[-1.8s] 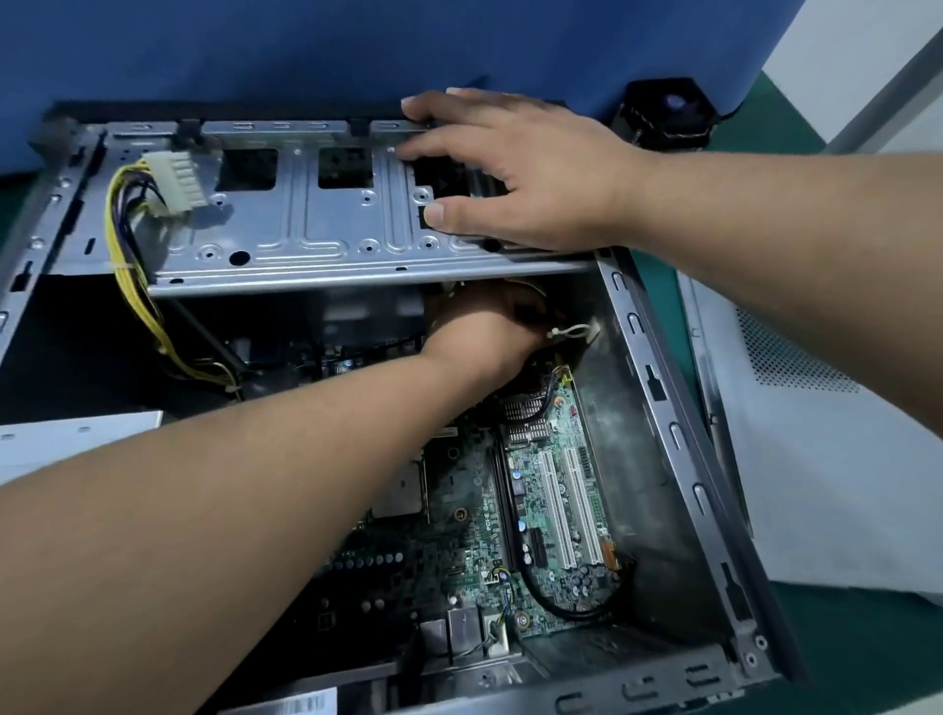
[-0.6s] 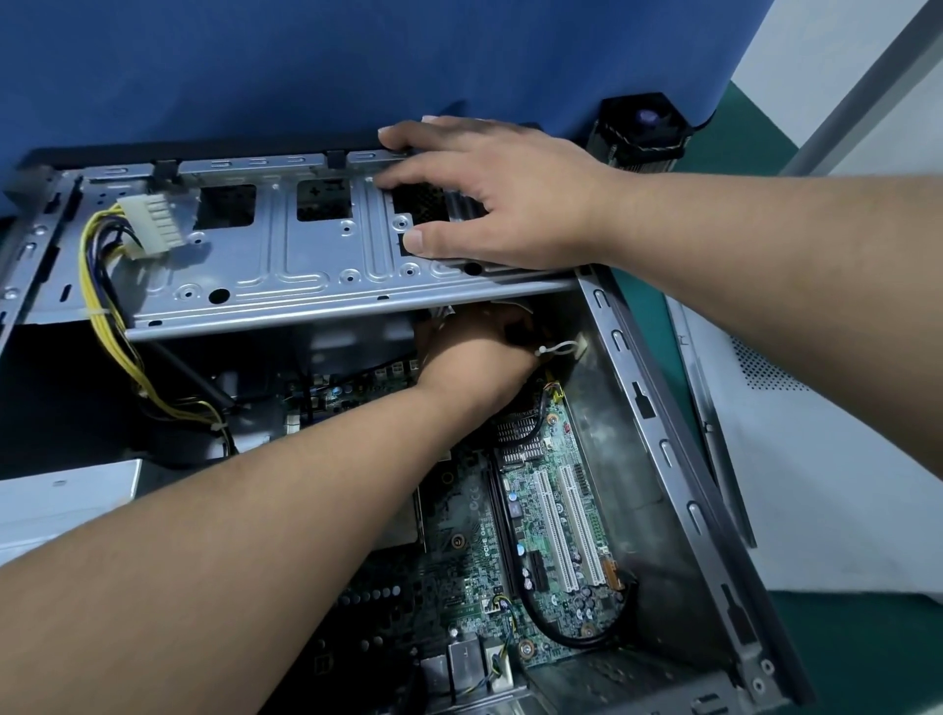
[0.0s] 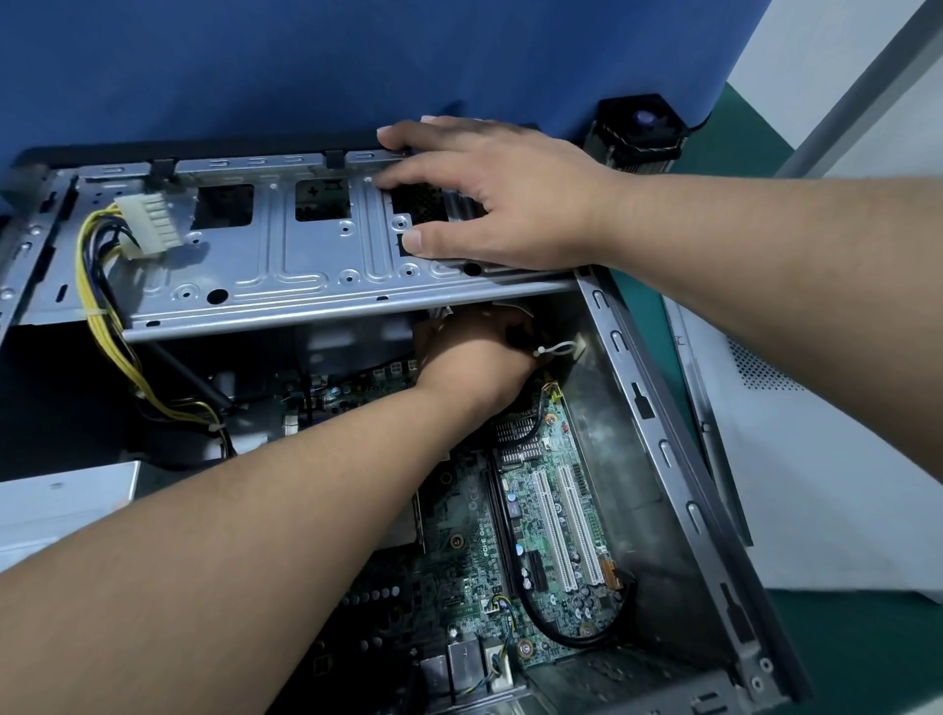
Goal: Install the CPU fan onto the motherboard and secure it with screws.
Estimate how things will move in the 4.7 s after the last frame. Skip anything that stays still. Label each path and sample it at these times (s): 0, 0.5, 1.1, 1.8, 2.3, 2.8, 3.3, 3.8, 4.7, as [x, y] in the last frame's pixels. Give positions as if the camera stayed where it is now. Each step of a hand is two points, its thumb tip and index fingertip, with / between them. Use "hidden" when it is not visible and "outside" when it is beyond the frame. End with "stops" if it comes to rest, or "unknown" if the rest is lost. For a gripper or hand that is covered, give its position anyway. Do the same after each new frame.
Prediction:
left hand: [546, 348]/[531, 356] [551, 346]/[525, 353] [492, 398]/[515, 352] [529, 393]/[549, 343] [529, 393]/[548, 340] [533, 392]/[548, 343] [535, 399]/[549, 346] [193, 363]/[209, 333] [118, 341]/[110, 326]

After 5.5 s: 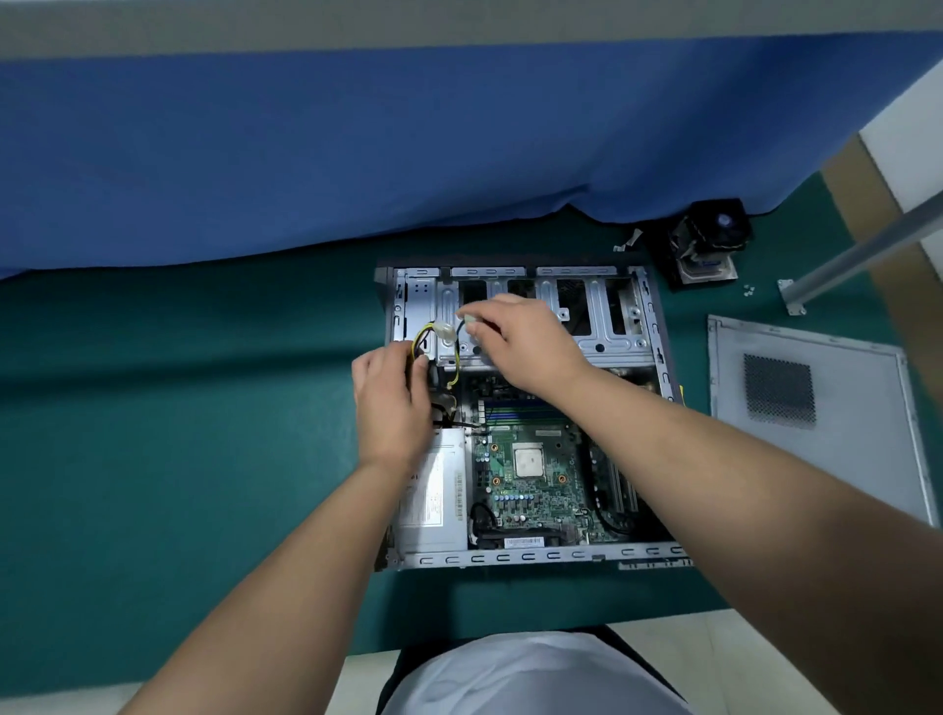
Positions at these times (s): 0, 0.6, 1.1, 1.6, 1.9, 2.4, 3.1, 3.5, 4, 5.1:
yellow and black power cable bundle with large white connector: [423, 336] [447, 341] [470, 353] [467, 351] [467, 352] [469, 352] [467, 349] [468, 350] [467, 350] [496, 368]
thin yellow and black power cable with small connector: [457, 358] [509, 397] [515, 414] [510, 412] [514, 413] [512, 404] [513, 413] [511, 414] [512, 417] [523, 430]
left hand: [417, 359]/[421, 362] [446, 365]/[443, 371] [457, 377]/[453, 362] [455, 372]/[450, 360] [454, 372]/[449, 362] [457, 370]/[451, 364] [454, 367]/[447, 365] [456, 368]/[448, 367] [455, 366]/[447, 369] [489, 392]/[482, 372]
right hand: [472, 323]/[462, 313] [544, 380]/[544, 381] [545, 409]/[544, 407] [548, 400]/[542, 402] [551, 398]/[546, 402] [547, 381]/[527, 365] [548, 376]/[524, 361] [545, 378]/[520, 364] [545, 379]/[524, 365] [557, 432]/[561, 396]

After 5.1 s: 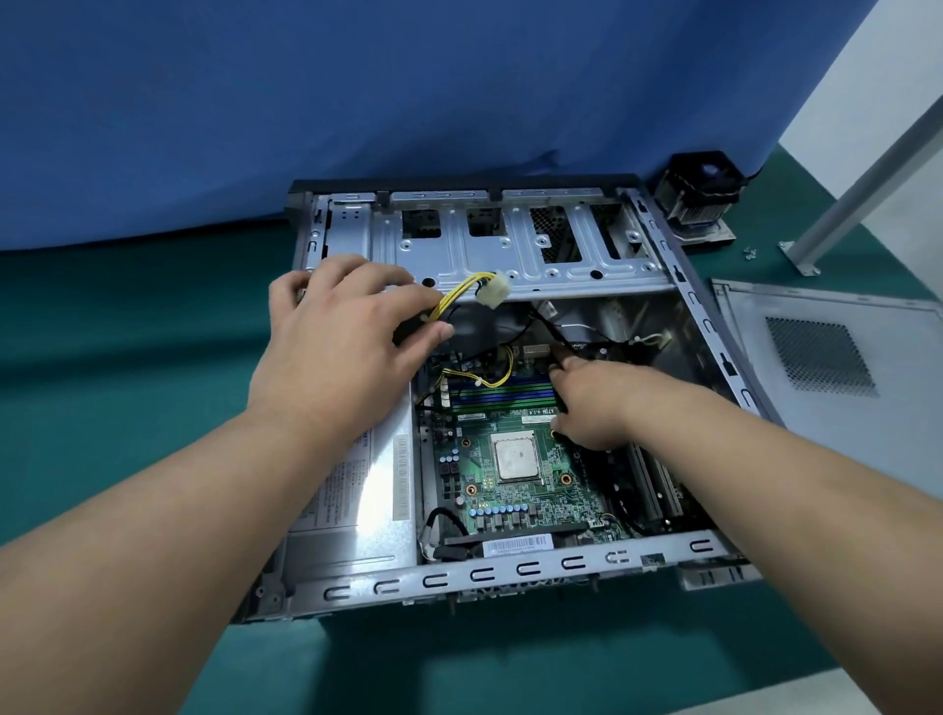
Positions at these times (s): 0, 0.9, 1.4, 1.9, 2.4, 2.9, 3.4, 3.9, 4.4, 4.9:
yellow and black power cable bundle with large white connector: [454, 293] [483, 337] [515, 396] [500, 368] [496, 368] [496, 370] [496, 381] [494, 389] [498, 385] [501, 379]
left hand: [445, 322]/[435, 305] [471, 344]/[461, 340] [457, 334]/[446, 303] [455, 328]/[443, 301] [450, 326]/[441, 305] [445, 320]/[433, 289] [443, 319]/[434, 287] [437, 321]/[434, 287] stops
right hand: [550, 413]/[550, 373] [500, 333]/[498, 324] [573, 381]/[553, 375] [562, 342]/[547, 333] [562, 343]/[536, 328] [559, 352]/[542, 343] [582, 370]/[547, 359] [576, 376]/[546, 366] [595, 403]/[540, 341] [582, 417]/[550, 353]

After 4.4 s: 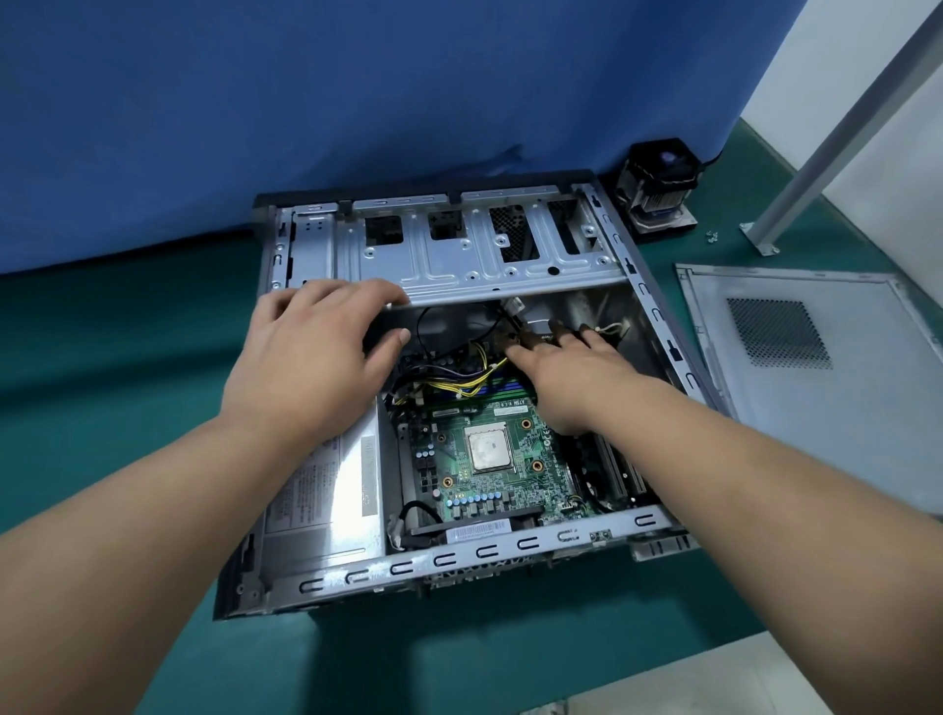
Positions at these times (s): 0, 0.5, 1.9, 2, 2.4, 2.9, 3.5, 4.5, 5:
open desktop computer case: [469, 370] [469, 370] [469, 370] [469, 370] [469, 370] [469, 370] [469, 370] [480, 384] [482, 392]
yellow and black power cable bundle with large white connector: [469, 380] [471, 375] [460, 385] [461, 388] [444, 387] [444, 386] [451, 377] [479, 384] [479, 384]
left hand: [400, 323]/[396, 295] [396, 322]/[394, 294] [388, 322]/[395, 295] [387, 323]/[395, 297] [384, 324]/[395, 300] [378, 329]/[394, 300] [383, 334]/[396, 304] [281, 374]/[303, 287] [396, 278]/[387, 247]
right hand: [561, 392]/[508, 336] [549, 406]/[519, 347] [487, 386]/[470, 364] [484, 391]/[477, 371] [453, 392]/[463, 376] [465, 388]/[471, 361] [493, 398]/[474, 358] [680, 366]/[645, 252] [631, 315]/[640, 269]

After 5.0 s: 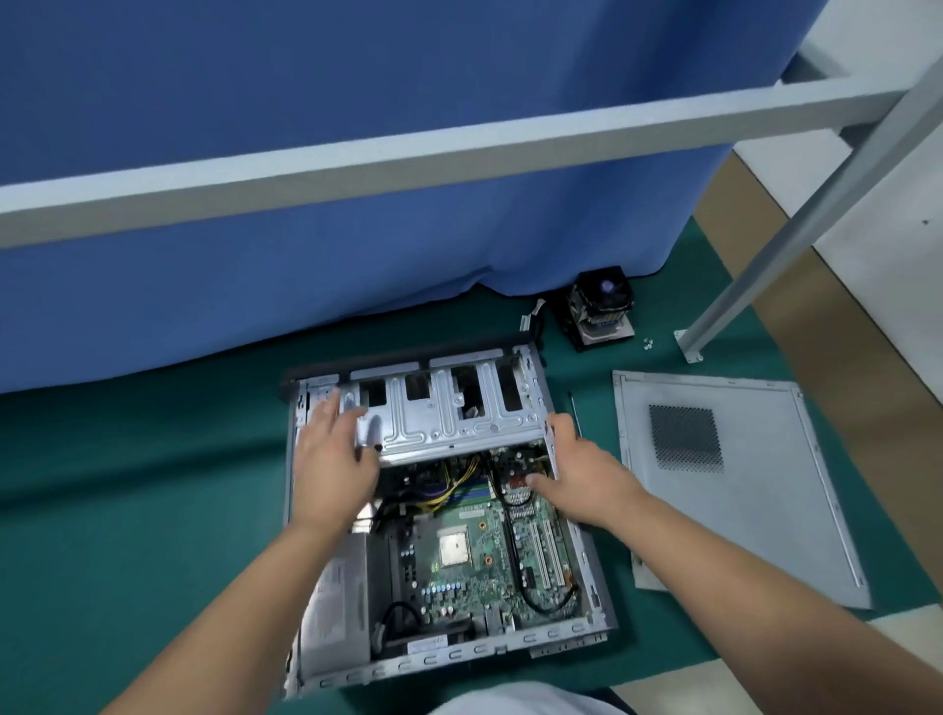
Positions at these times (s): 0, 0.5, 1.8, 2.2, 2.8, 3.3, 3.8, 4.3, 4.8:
black SATA cable with white labels: [532, 314] [532, 314] [531, 329] [543, 310] [526, 306] [455, 403] [437, 431] [451, 419] [481, 400]
left hand: [373, 437]/[369, 407] [458, 353]/[446, 350] [452, 359]/[437, 352] [455, 359]/[440, 352] [501, 343]/[495, 335] [446, 431]/[445, 419] [457, 448]/[451, 431] [376, 419]/[391, 408] [341, 424]/[374, 411]
right hand: [534, 466]/[549, 423] [558, 365]/[561, 355] [554, 357]/[563, 351] [570, 339]/[573, 338] [554, 351]/[553, 338] [502, 425]/[486, 403] [454, 425]/[447, 432] [532, 392]/[526, 391] [603, 387]/[599, 383]

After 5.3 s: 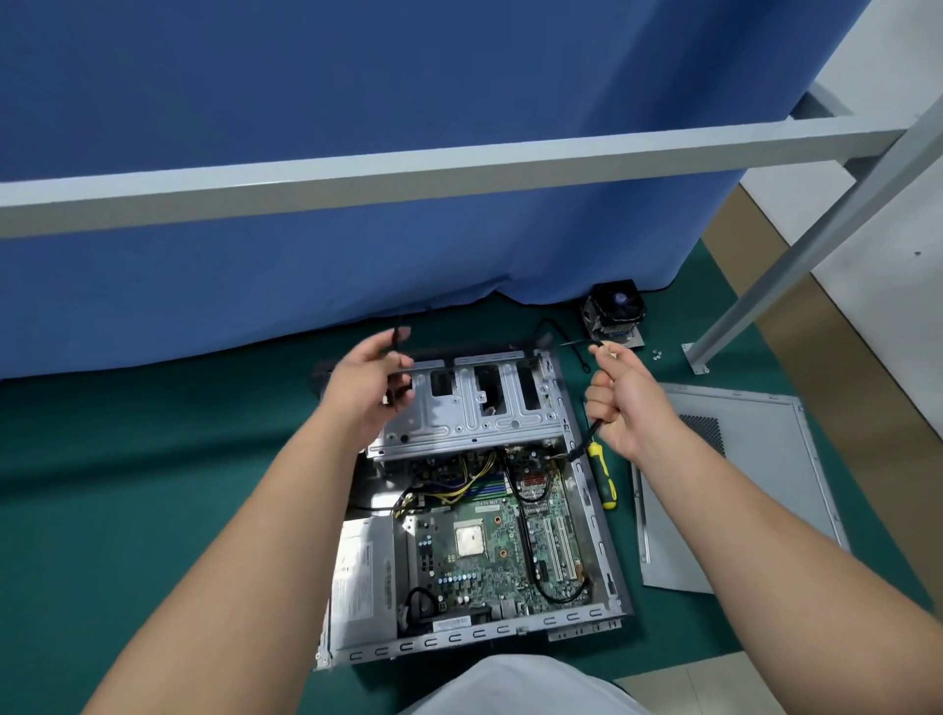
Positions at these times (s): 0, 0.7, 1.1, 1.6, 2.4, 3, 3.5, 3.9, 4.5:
black SATA cable with white labels: [508, 352] [520, 344] [492, 368] [473, 389] [452, 405] [445, 399] [445, 404] [452, 403] [429, 415]
left hand: [398, 365]/[409, 338] [439, 332]/[443, 321] [474, 444]/[484, 425] [462, 447]/[450, 431] [438, 365]/[456, 364] [434, 363]/[433, 352] [422, 412]/[416, 390] [404, 475]/[411, 436] [400, 472]/[412, 432]
right hand: [596, 356]/[596, 352] [522, 360]/[507, 339] [486, 366]/[478, 335] [455, 435]/[464, 445] [477, 482]/[477, 485] [474, 468]/[477, 474] [468, 491]/[466, 493] [490, 494]/[489, 486] [485, 458]/[486, 464]

